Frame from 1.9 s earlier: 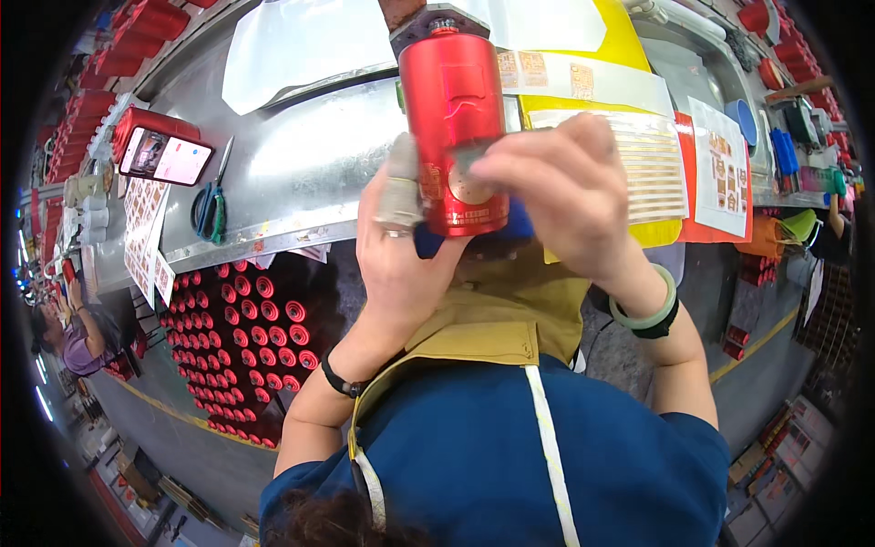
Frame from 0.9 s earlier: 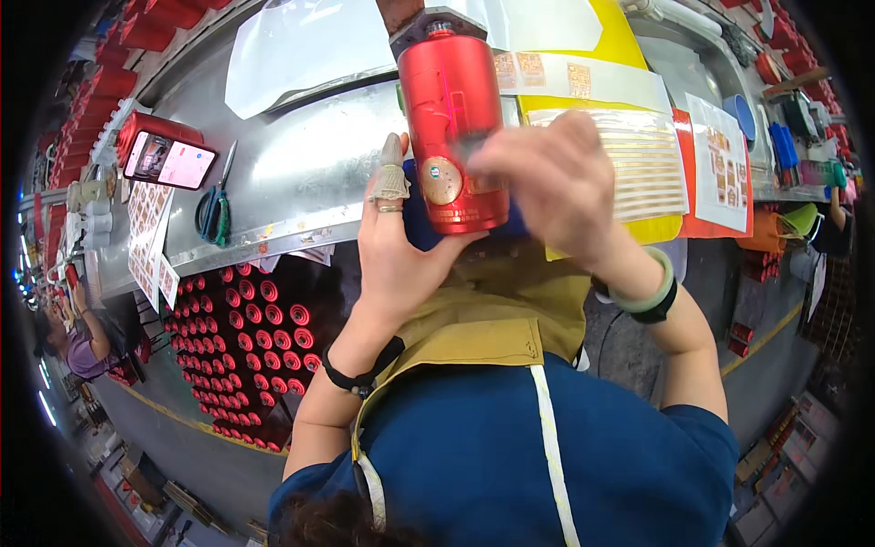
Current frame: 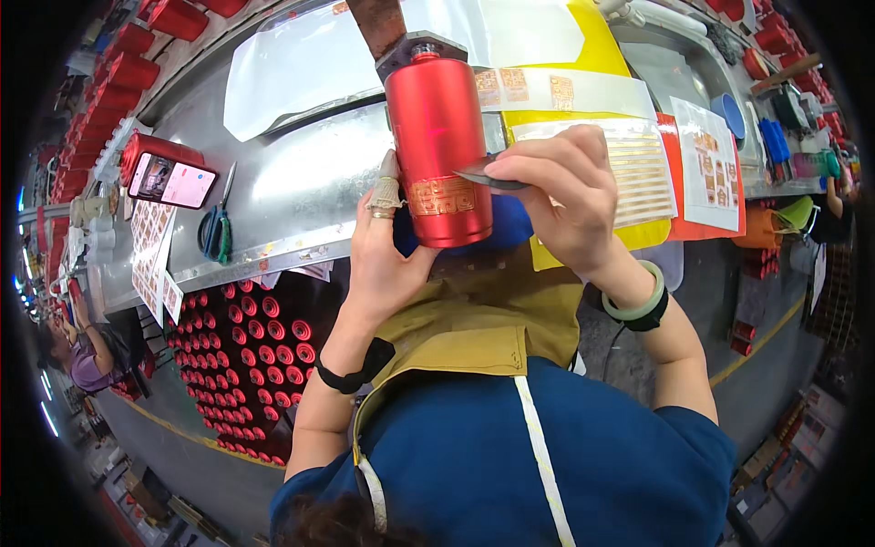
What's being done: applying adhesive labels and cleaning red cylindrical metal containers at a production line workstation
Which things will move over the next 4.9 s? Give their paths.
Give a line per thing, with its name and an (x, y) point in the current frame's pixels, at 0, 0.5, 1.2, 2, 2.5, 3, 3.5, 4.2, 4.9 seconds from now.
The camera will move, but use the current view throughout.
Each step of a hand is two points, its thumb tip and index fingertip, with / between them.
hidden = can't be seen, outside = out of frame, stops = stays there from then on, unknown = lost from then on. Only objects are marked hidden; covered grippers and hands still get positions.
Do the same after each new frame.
dark flat scraper card: (489, 175) (472, 277) (617, 128) (600, 152) (539, 253) (536, 237) (537, 236) (550, 230) (559, 226)
thin gold strip decal: hidden hidden hidden (554, 150) (456, 257) (460, 237) (452, 239) (468, 236) (469, 235)
left hand: (439, 230)/(398, 154) (433, 232)/(398, 157) (450, 233)/(434, 185) (452, 228)/(398, 164) (459, 241)/(405, 165) (442, 237)/(404, 168) (429, 243)/(414, 207) (442, 237)/(441, 233) (436, 235)/(424, 216)
right hand: (502, 208)/(485, 197) (514, 241)/(494, 237) (578, 123)/(603, 132) (577, 147)/(579, 146) (489, 246)/(493, 239) (481, 233)/(496, 230) (478, 232)/(499, 230) (494, 230)/(512, 228) (505, 226)/(523, 226)

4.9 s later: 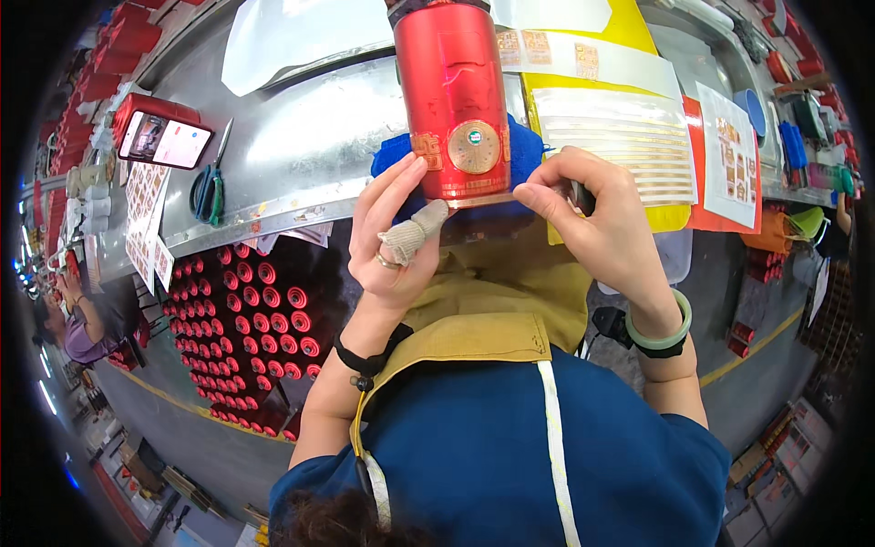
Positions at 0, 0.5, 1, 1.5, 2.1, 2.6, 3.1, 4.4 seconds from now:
dark flat scraper card: (581, 197) (578, 197) (575, 195) (568, 200) (569, 200) (570, 196) (563, 190) (550, 187)
left hand: (443, 199)/(431, 176) (455, 195)/(452, 176) (445, 200)/(451, 187) (446, 201)/(417, 172) (447, 197)/(438, 175) (456, 194)/(464, 186) (441, 198)/(446, 186) (461, 197)/(443, 168)
right hand: (523, 192)/(541, 194) (521, 193)/(538, 195) (519, 189)/(533, 191) (510, 196)/(525, 195) (511, 194)/(525, 193) (513, 190)/(527, 193) (508, 190)/(520, 191) (499, 190)/(512, 188)

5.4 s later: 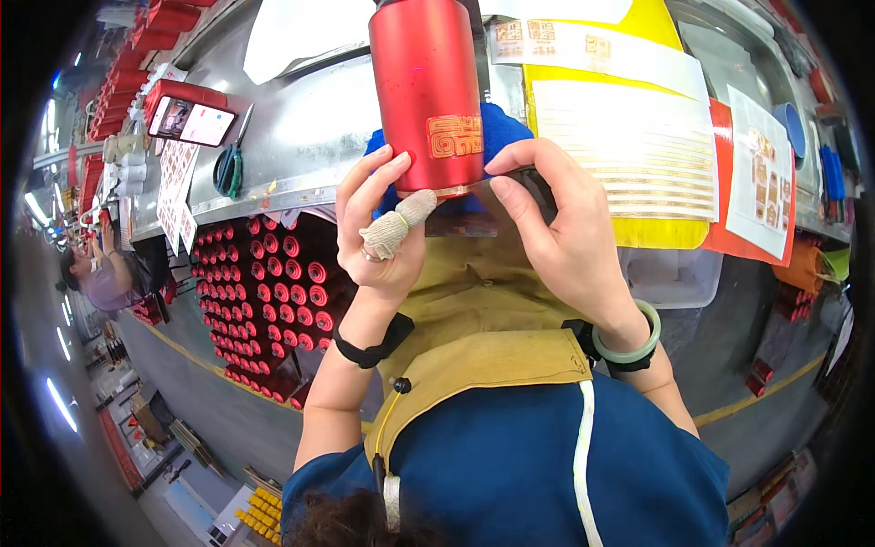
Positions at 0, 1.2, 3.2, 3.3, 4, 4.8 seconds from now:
dark flat scraper card: (536, 191) (526, 193) (551, 176) (550, 176) (481, 192) (478, 193)
thin gold strip decal: (450, 191) (447, 195) (449, 191) (448, 192) (429, 191) (428, 193)
left hand: (421, 188)/(398, 161) (427, 192)/(406, 166) (475, 196)/(433, 154) (476, 194)/(437, 153) (429, 184)/(390, 128) (437, 179)/(405, 116)
right hand: (501, 187)/(504, 172) (486, 177)/(496, 179) (550, 176)/(555, 145) (553, 177)/(560, 145) (491, 231)/(478, 216) (491, 229)/(472, 216)

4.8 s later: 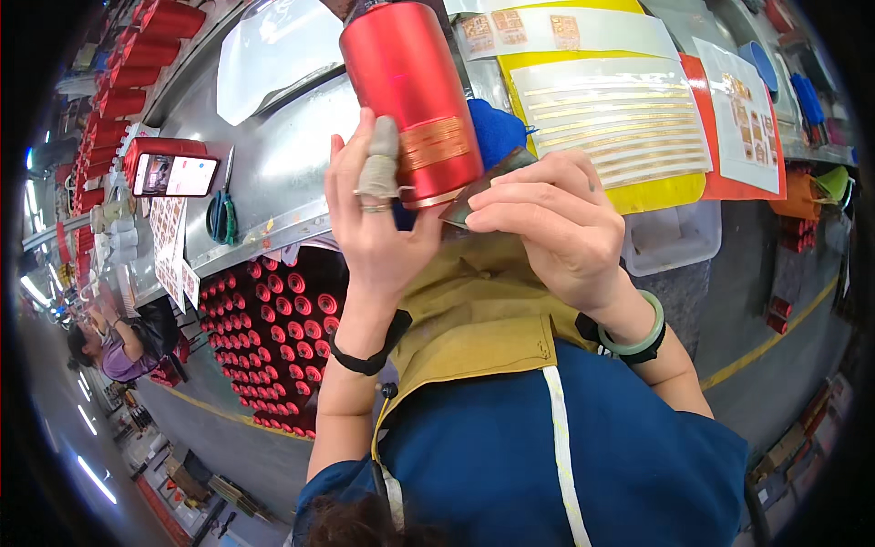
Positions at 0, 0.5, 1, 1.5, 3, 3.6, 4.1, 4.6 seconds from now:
red metal bottle: (412, 103) (412, 103) (411, 103) (416, 102) (418, 104) (423, 88) (419, 108) (409, 106)
dark flat scraper card: (485, 189) (485, 189) (482, 190) (471, 220) (396, 94) (418, 197) hidden hidden
left hand: (438, 184)/(397, 127) (434, 183)/(396, 119) (427, 188)/(381, 123) (432, 187)/(370, 126) (479, 185)/(362, 110) (443, 186)/(360, 122) (462, 198)/(358, 124) (430, 194)/(352, 123)
right hand: (505, 222)/(485, 212) (504, 220)/(485, 210) (505, 219)/(484, 211) (513, 221)/(492, 213) (430, 94)/(396, 73) (454, 175)/(427, 152) (450, 128)/(423, 110) (437, 214)/(420, 209)

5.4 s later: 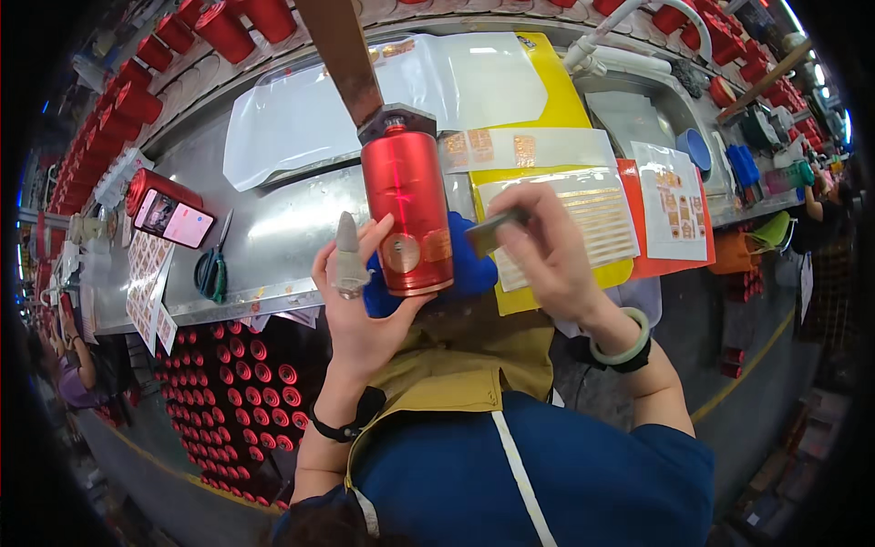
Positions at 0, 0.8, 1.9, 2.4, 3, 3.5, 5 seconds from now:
dark flat scraper card: (494, 228) (555, 178) hidden hidden hidden (449, 144) (444, 142)
large gold Chinese-character decal: hidden hidden hidden (625, 151) (498, 129) (413, 182) (411, 191)
small square gold decal: (524, 149) (554, 144) (574, 144) stops
left hand: (423, 290)/(378, 221) (417, 283)/(371, 210) (413, 287)/(359, 214) (409, 291)/(365, 219) (424, 288)/(389, 220) (422, 213)/(377, 165) (426, 214)/(388, 170)
right hand: (493, 246)/(492, 214) (567, 177)/(554, 152) (659, 161)/(667, 138) (616, 130)/(619, 127) (539, 121)/(532, 112) (421, 150)/(413, 142) (410, 150)/(407, 142)

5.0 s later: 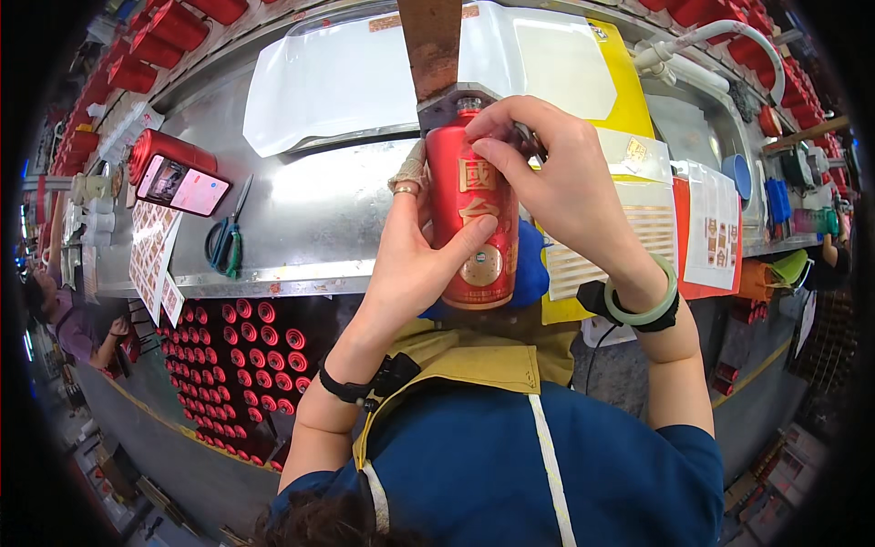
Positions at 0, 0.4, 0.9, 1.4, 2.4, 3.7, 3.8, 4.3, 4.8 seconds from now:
dark flat scraper card: (526, 142) (526, 141) (524, 140) (547, 172) (541, 149) (539, 166) stops
left hand: (493, 219)/(446, 155) (494, 218)/(444, 156) (494, 217)/(442, 154) (459, 166)/(435, 119) (453, 163)/(439, 120) (459, 163)/(431, 122) (460, 162)/(434, 121) (459, 166)/(434, 124) (474, 198)/(428, 131)
right hand: (485, 144)/(481, 133) (486, 143)/(482, 132) (484, 142)/(483, 128) (493, 161)/(501, 131) (484, 138)/(490, 126) (478, 167)/(496, 130) stops

